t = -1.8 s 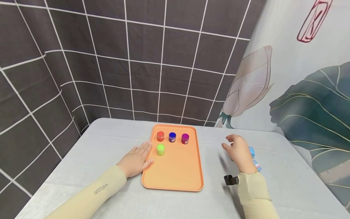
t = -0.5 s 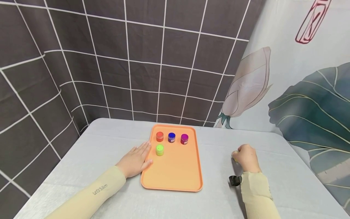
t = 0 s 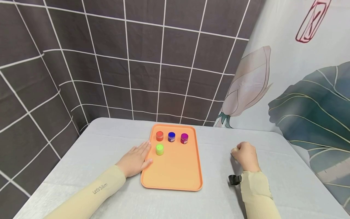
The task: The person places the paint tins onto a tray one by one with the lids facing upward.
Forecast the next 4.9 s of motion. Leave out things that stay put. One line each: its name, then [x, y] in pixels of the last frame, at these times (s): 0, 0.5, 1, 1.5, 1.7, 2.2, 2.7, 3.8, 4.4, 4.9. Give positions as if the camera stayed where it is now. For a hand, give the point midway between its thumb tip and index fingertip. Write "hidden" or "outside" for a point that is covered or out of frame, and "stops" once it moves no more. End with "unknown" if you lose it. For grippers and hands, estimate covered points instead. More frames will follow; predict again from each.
yellow paint tin: hidden [234, 147] [226, 143] [214, 141] [210, 141] [201, 142] [190, 142] [173, 146] stops
right hand: [240, 152] [239, 145] [229, 141] [217, 140] [213, 140] [204, 141] [193, 142] [174, 146] [175, 149] [176, 149]

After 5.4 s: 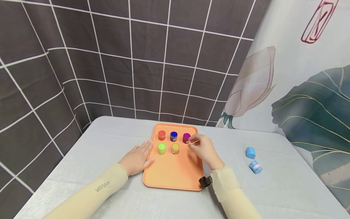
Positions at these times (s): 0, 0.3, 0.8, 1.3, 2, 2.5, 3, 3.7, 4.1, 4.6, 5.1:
light blue paint tin: [250, 153] [250, 153] [250, 153] [250, 153] [250, 152] [247, 150] [243, 146] [226, 141] [216, 140] [205, 142] [196, 145]
right hand: [191, 143] [206, 141] [232, 137] [254, 141] [256, 149] [251, 153] [247, 146] [229, 140] [220, 139] [208, 141] [198, 144]

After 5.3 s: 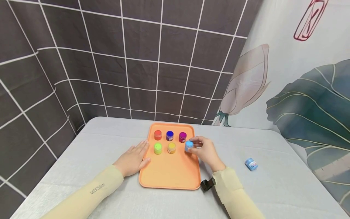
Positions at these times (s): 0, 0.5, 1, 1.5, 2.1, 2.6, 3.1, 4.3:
right hand: [191, 146] [189, 150] [189, 151] [194, 146] [207, 142] [227, 146] [246, 153] [253, 163]

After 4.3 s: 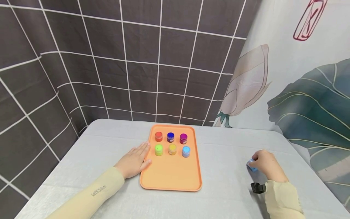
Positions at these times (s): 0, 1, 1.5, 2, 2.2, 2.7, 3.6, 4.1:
light blue paint tin: [252, 165] [239, 151] [224, 149] [211, 150] [205, 151] [190, 155] [172, 162] [171, 163]
right hand: [255, 165] [241, 151] [227, 148] [214, 150] [208, 151] [192, 154] [173, 163] [173, 165]

